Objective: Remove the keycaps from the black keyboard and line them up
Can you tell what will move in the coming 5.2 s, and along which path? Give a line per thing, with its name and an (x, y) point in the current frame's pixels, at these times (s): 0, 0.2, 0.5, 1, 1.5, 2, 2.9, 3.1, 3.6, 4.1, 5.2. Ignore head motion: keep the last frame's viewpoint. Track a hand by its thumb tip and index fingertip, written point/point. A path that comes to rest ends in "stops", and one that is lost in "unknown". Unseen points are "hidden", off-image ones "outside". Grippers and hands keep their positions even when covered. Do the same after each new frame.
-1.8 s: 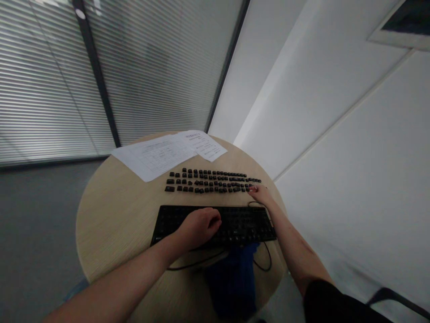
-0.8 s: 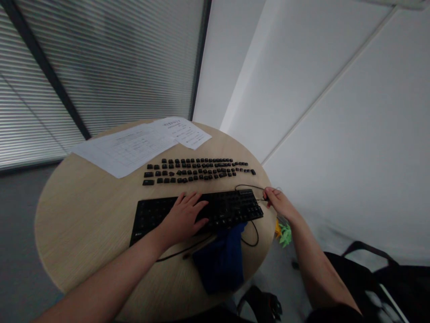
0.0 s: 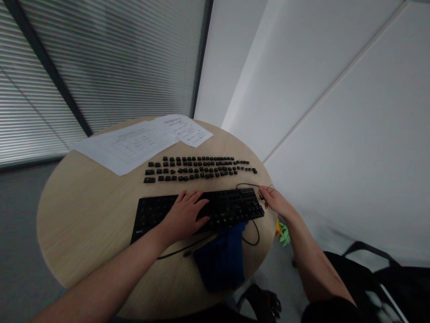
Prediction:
wire keycap puller with black handle: (262, 196) (262, 196) (261, 199) (264, 201) (267, 202) (256, 203) (226, 206) (228, 209) hidden hidden (251, 185)
small black keycap: hidden hidden hidden hidden hidden hidden hidden hidden (217, 217) (243, 174) (239, 176)
left hand: (208, 217)/(209, 202) (207, 218)/(209, 202) (207, 217)/(208, 202) (207, 217)/(209, 202) (207, 217)/(208, 202) (210, 214)/(213, 203) (207, 208)/(208, 202) (208, 212)/(211, 198) (213, 222)/(218, 207) (190, 190)/(195, 183) (166, 175)/(173, 171)
right hand: (258, 188)/(261, 198) (257, 187)/(261, 198) (256, 190)/(259, 199) (257, 197)/(259, 203) (265, 197)/(262, 206) unknown

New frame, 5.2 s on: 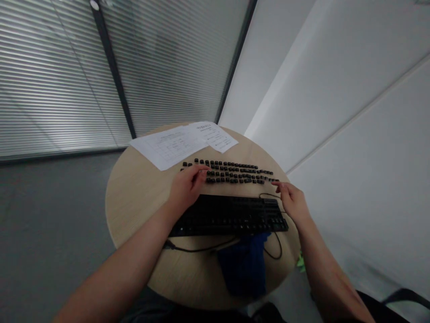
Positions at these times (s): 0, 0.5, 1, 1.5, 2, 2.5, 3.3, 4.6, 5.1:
wire keycap puller with black handle: (278, 194) (236, 208) (224, 205) (213, 201) (216, 201) (212, 201) (211, 200) (207, 208) (207, 208)
left hand: (204, 172)/(208, 170) (176, 187)/(179, 189) (174, 214)/(175, 217) (176, 215)/(177, 216) (180, 213)/(178, 212) (176, 216)/(175, 218) (175, 216)/(175, 219) (175, 218)/(175, 220) (173, 222)/(174, 224)
right hand: (281, 184)/(272, 185) (238, 202)/(235, 208) unknown

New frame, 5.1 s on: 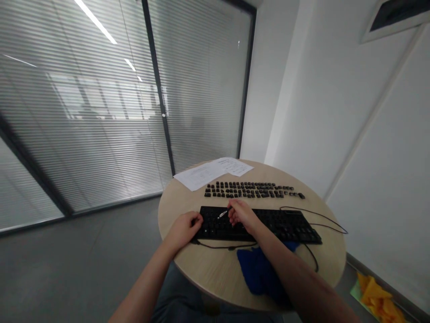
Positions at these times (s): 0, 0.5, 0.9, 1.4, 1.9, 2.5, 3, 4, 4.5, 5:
wire keycap puller with black handle: (227, 211) (220, 211) (209, 214) (212, 217) (205, 219) (212, 217) (212, 218) (215, 211) (218, 210) (228, 200)
wide black keycap: hidden hidden hidden hidden hidden hidden hidden (204, 218) (202, 215) (198, 208)
left hand: (201, 220)/(202, 224) (201, 212)/(202, 220) (200, 210)/(202, 220) (204, 215)/(203, 223) (206, 215)/(204, 223) (205, 214)/(204, 223) (204, 220)/(206, 222) (204, 225)/(206, 223) (203, 220)/(206, 219) (196, 213)/(200, 208)
right hand: (228, 198)/(228, 206) (219, 204)/(222, 210) (206, 203)/(209, 211) (210, 205)/(212, 214) (202, 217)/(205, 222) (209, 210)/(210, 217) (210, 210)/(211, 217) (218, 201)/(218, 210) (224, 195)/(224, 204) (230, 191)/(231, 198)

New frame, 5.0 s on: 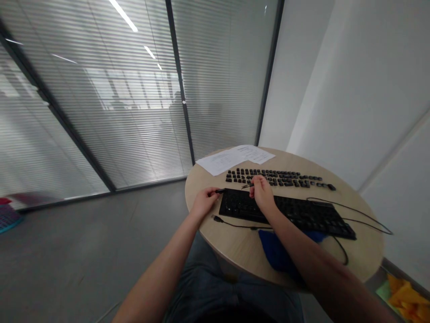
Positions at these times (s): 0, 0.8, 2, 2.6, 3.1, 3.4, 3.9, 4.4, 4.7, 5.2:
wire keycap puller with black handle: (250, 185) (253, 184) (254, 185) (254, 185) (253, 185) (241, 189) (240, 198) (238, 197) (235, 200) (241, 194)
wide black keycap: (219, 191) (227, 180) (228, 184) stops
left hand: (218, 195)/(221, 191) (223, 183)/(223, 180) (224, 191)/(225, 189) (225, 204)/(227, 196) (226, 200)/(227, 199) (227, 203)/(229, 204) (229, 206)/(229, 206) (229, 207)/(229, 205) (230, 206)/(230, 205) (230, 208)/(226, 207)
right hand: (253, 176)/(252, 183) (257, 174)/(257, 182) (257, 174)/(256, 182) (258, 174)/(256, 182) (256, 175)/(255, 183) (241, 184)/(242, 188) (239, 187)/(241, 194) (236, 193)/(238, 200) (233, 198)/(235, 204) (244, 184)/(244, 192)

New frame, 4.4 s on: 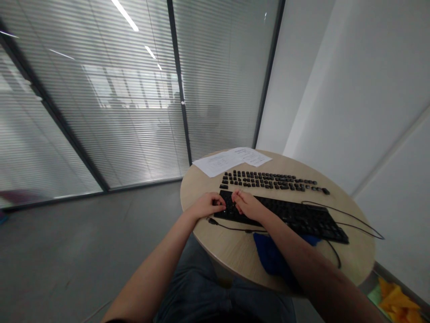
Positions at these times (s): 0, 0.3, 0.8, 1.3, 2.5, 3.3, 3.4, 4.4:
wire keycap puller with black handle: (234, 199) (230, 202) (236, 195) (239, 195) (241, 193) (239, 191) (239, 190) (254, 182)
small black keycap: hidden hidden (229, 203) (233, 203) (235, 196) (231, 193) (231, 192) (231, 184)
left hand: (224, 209)/(225, 207) (225, 208)/(225, 207) (225, 209)/(222, 209) (224, 207)/(219, 210) (233, 200)/(235, 199) (232, 196)/(232, 196) (232, 195)/(231, 194) (231, 187)/(232, 186)
right hand: (231, 195)/(233, 202) (228, 200)/(231, 206) (240, 186)/(240, 194) (243, 184)/(242, 193) (243, 183)/(241, 191) (243, 182)/(241, 189) (244, 182)/(242, 188) (262, 174)/(257, 182)

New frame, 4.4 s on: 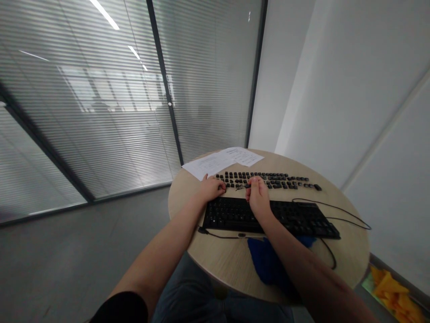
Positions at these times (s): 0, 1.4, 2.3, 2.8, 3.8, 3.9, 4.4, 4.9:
wire keycap puller with black handle: (246, 186) (245, 188) (244, 188) (244, 188) (245, 187) (245, 186) (244, 191) (244, 203)
left hand: (223, 191)/(225, 190) (216, 188)/(217, 188) (214, 192)/(218, 189) (215, 191)/(220, 188) (218, 184)/(220, 184) (225, 194)/(227, 195) (230, 202)/(236, 198) (226, 203)/(234, 200)
right hand: (253, 177)/(249, 185) (252, 177)/(248, 186) (251, 177)/(247, 186) (251, 177)/(246, 186) (250, 178)/(247, 186) (252, 176)/(249, 184) (247, 181)/(245, 188) (243, 194)/(243, 202)

